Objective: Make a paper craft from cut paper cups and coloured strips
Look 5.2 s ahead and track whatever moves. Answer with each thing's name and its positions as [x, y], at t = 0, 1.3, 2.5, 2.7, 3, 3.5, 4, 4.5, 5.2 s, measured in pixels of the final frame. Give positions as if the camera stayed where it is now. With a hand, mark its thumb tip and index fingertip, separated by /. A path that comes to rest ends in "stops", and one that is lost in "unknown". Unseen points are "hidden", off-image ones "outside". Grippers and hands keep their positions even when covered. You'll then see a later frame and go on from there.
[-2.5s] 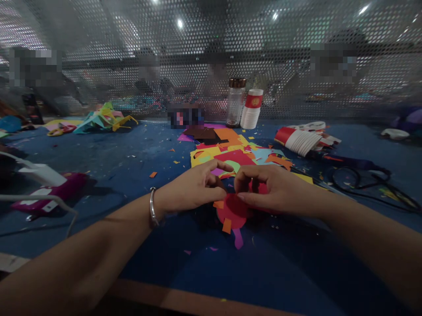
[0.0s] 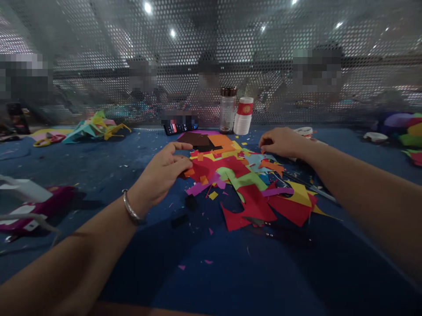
white paper cup base with red disc and coloured tabs: [203, 170] [199, 164] [211, 183] [211, 184] [213, 187] [229, 195] [233, 196] [239, 201] [245, 206]
left hand: [197, 163]/[192, 149] [190, 158]/[188, 144] [203, 175]/[204, 160] [204, 175]/[204, 160] [205, 177]/[205, 161] [218, 195]/[217, 172] [227, 204]/[227, 179] [236, 213]/[236, 192] [243, 224]/[238, 195]
right hand: [262, 150]/[260, 152] [258, 166]/[255, 170] [253, 156]/[251, 157] [253, 155]/[254, 156] [256, 156]/[259, 155] [259, 176]/[257, 177] [248, 184]/[252, 184] [245, 189]/[249, 185] [241, 191]/[242, 186]

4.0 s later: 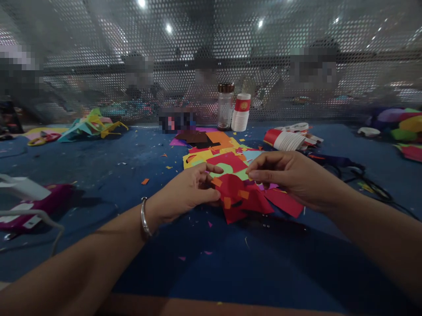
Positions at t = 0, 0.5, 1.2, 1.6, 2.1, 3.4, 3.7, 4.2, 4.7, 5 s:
white paper cup base with red disc and coloured tabs: [231, 190] [237, 194] [243, 199] [244, 199] [244, 197] [236, 190] [236, 184] [237, 180] [236, 186] [237, 194]
small yellow paper strip: hidden [242, 178] [240, 183] [240, 183] [239, 178] [232, 173] [229, 170] [232, 184] [235, 201] [237, 212]
left hand: [225, 197]/[225, 174] [234, 205]/[234, 185] [241, 215]/[235, 189] [245, 214]/[235, 192] [244, 215]/[235, 189] [236, 192]/[229, 176] [230, 182]/[227, 171] [223, 162]/[225, 172] [239, 189]/[233, 182] [237, 187]/[232, 177]
right hand: [245, 177]/[250, 178] [242, 182]/[246, 178] [238, 183]/[240, 180] [236, 184]/[238, 180] [238, 174]/[238, 176] [248, 168]/[247, 169] [255, 185]/[244, 178] [252, 186]/[244, 181] [244, 190]/[246, 190] [245, 199]/[246, 197]

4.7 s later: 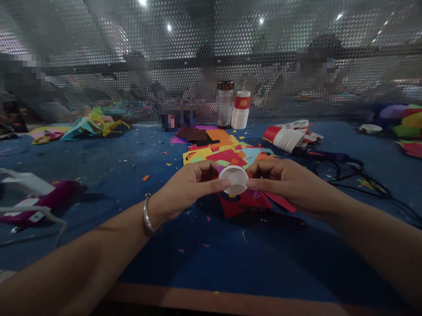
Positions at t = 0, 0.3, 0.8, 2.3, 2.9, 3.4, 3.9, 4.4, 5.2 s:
white paper cup base with red disc and coloured tabs: [233, 180] [234, 188] [230, 192] [230, 222] [229, 222] [229, 222] [229, 222] [229, 222] [229, 217]
small yellow paper strip: [232, 195] [234, 206] [245, 207] [241, 212] [241, 211] [241, 211] hidden hidden hidden
clear pen with black ends: hidden hidden hidden hidden [325, 189] [298, 184] [244, 201] [241, 207] [279, 198]
left hand: [236, 183]/[231, 177] [234, 181]/[230, 172] [227, 191]/[220, 173] [246, 243]/[233, 197] [226, 193]/[224, 175] [228, 191]/[224, 185] [251, 199]/[223, 186] [246, 187]/[221, 180] [234, 241]/[234, 205]
right hand: [241, 183]/[243, 185] [242, 193]/[244, 191] [250, 176]/[257, 181] [262, 207]/[278, 211] [294, 174]/[296, 174] [277, 163]/[274, 162] [242, 173]/[235, 173] [239, 189]/[227, 185] [248, 199]/[245, 209]

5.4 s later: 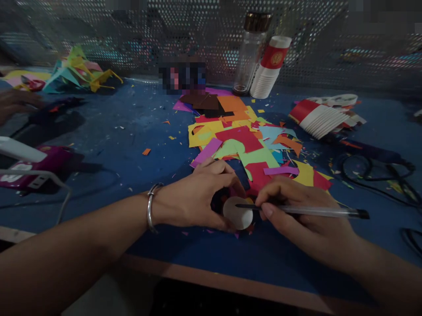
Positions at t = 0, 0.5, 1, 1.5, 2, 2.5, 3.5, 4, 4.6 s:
clear pen with black ends: [302, 210] [296, 211] [293, 216] [297, 220] [307, 214] [309, 207] [306, 210] [304, 219] [300, 232]
right hand: [264, 201]/[258, 208] [258, 204]/[254, 212] [256, 210]/[256, 220] [260, 215]/[260, 228] [268, 210]/[267, 223] [269, 201]/[269, 214] [264, 198]/[261, 211] [263, 201]/[261, 213] [258, 210]/[253, 221]

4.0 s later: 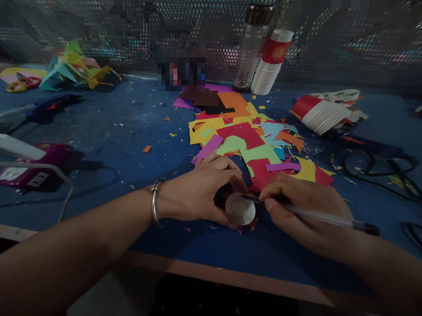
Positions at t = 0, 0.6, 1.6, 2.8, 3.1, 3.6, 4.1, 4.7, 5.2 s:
clear pen with black ends: [309, 213] [304, 226] [299, 226] [298, 213] [298, 213] [298, 216] [305, 209] [304, 211] [315, 201]
right hand: [267, 196]/[265, 209] [262, 205]/[257, 216] [259, 212]/[256, 220] [260, 207]/[258, 217] [262, 206]/[259, 218] [261, 210]/[259, 222] [266, 204]/[265, 217] [268, 208]/[269, 221] [274, 198]/[274, 215]

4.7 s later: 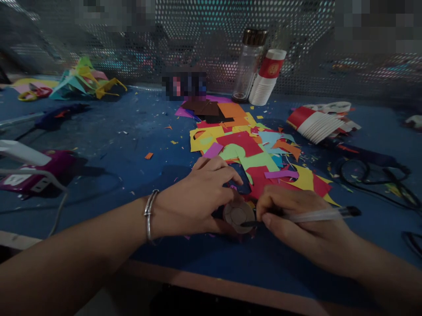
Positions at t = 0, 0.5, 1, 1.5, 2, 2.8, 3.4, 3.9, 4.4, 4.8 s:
clear pen with black ends: [301, 218] [311, 208] [309, 214] [312, 216] [316, 219] [313, 218] [317, 226] [312, 207] [303, 214] [298, 217]
right hand: [266, 215]/[267, 229] [272, 206]/[273, 222] [269, 209]/[269, 223] [270, 209]/[271, 224] [271, 211]/[275, 230] [268, 207]/[269, 222] [268, 207]/[269, 222] [267, 198]/[264, 209] [260, 205]/[259, 215] [256, 208]/[256, 218]

